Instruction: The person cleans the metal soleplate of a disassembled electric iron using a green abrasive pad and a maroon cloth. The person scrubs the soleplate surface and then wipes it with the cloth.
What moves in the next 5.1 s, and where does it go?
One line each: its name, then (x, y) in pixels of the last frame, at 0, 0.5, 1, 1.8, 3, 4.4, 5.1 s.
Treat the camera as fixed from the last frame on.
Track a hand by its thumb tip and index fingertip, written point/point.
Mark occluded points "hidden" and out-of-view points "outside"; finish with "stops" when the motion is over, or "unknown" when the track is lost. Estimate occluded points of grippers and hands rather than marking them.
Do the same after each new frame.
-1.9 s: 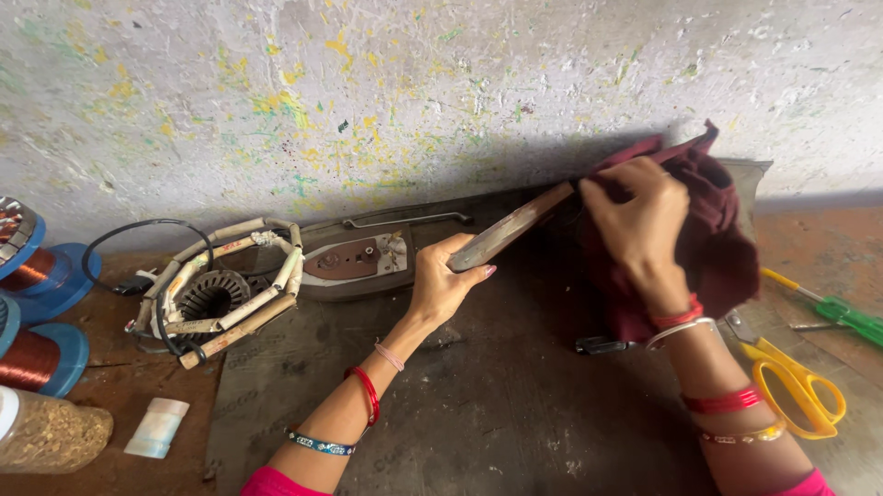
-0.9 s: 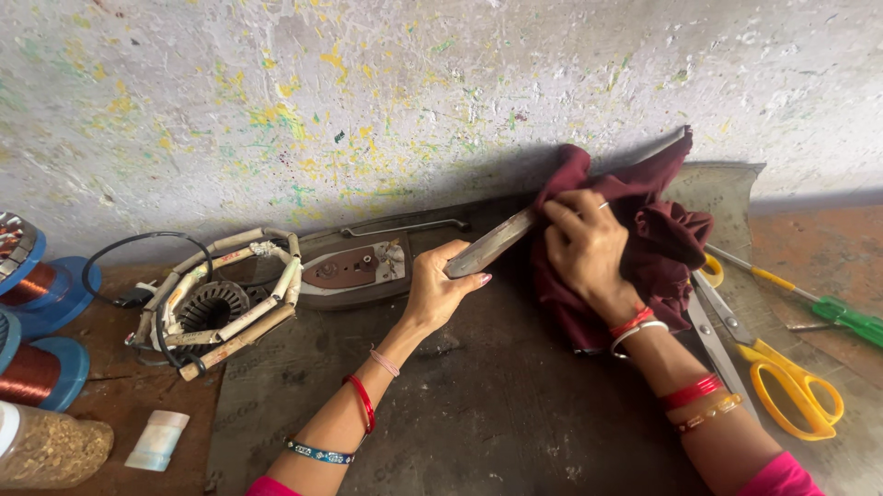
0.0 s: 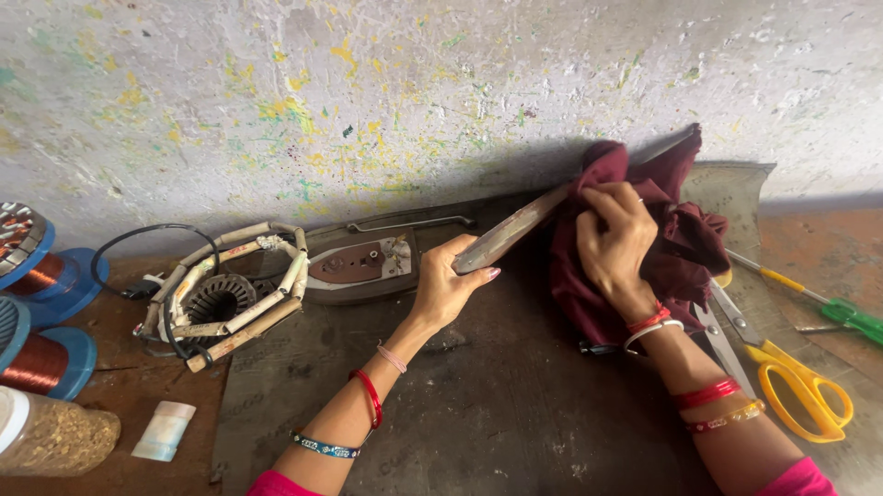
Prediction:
metal iron soleplate: (512, 229) (500, 240) (518, 230) (486, 215) (487, 238) (476, 238) (476, 238)
maroon cloth: (642, 245) (638, 246) (668, 252) (704, 240) stops
green abrasive pad: (600, 231) (600, 231) (600, 231) (600, 231) hidden (477, 212) (466, 216)
left hand: (498, 271)/(494, 250) (499, 271)/(494, 249) (497, 272)/(495, 250) (462, 234)/(454, 221) (491, 260)/(450, 206) (494, 280)/(437, 192) (487, 278)/(430, 193)
right hand: (589, 211)/(584, 191) (539, 243)/(530, 216) (657, 186)/(649, 169) (771, 149)/(761, 149) (604, 216)/(609, 218) (479, 296)/(481, 212) (469, 306)/(466, 221)

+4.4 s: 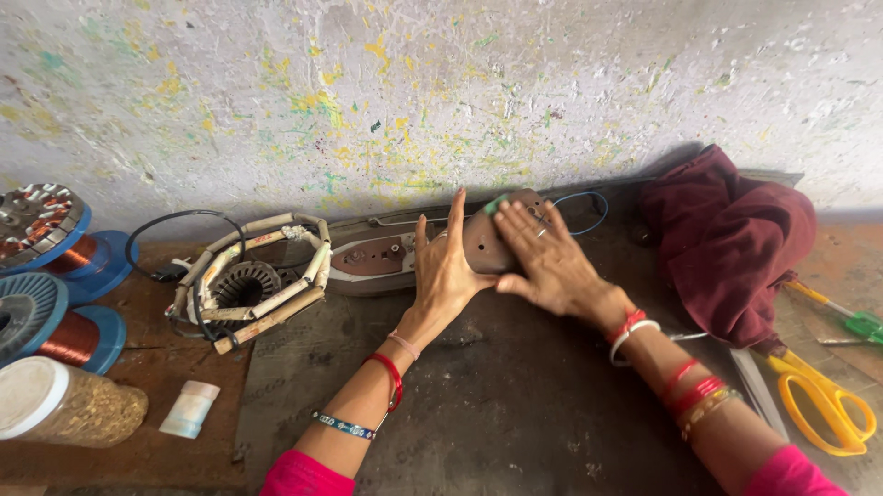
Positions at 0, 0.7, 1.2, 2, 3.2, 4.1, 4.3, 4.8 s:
green abrasive pad: (497, 208) (485, 211) (470, 228) (511, 211) (500, 222) (519, 231) (518, 230) (517, 243)
left hand: (511, 276)/(458, 187) (504, 274)/(451, 188) (497, 273)/(453, 189) (502, 280)/(470, 198) (503, 255)/(501, 250) (501, 280)/(466, 199) (499, 279)/(463, 202) (494, 277)/(465, 200)
right hand: (495, 290)/(500, 208) (485, 300)/(485, 216) (485, 307)/(478, 227) (543, 226)/(539, 201) (524, 235)/(512, 220) (508, 256)/(525, 226) (509, 253)/(520, 224) (516, 280)/(516, 230)

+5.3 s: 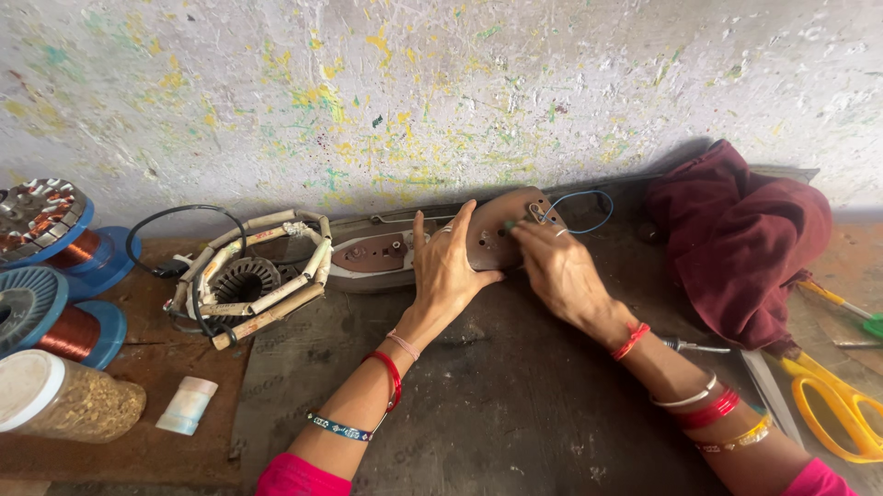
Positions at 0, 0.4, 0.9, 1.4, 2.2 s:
metal iron soleplate: (498, 230) (498, 230) (498, 230) (498, 230) (503, 249)
green abrasive pad: (512, 227) (503, 237) (561, 268) (555, 273) (555, 273)
black-handled screwdriver: (671, 343) (671, 343) (671, 343) (649, 330) (640, 179)
right hand: (527, 251)/(516, 226) (510, 262)/(498, 241) (595, 270)/(594, 252) (611, 332)/(592, 300) (662, 151)/(660, 155)

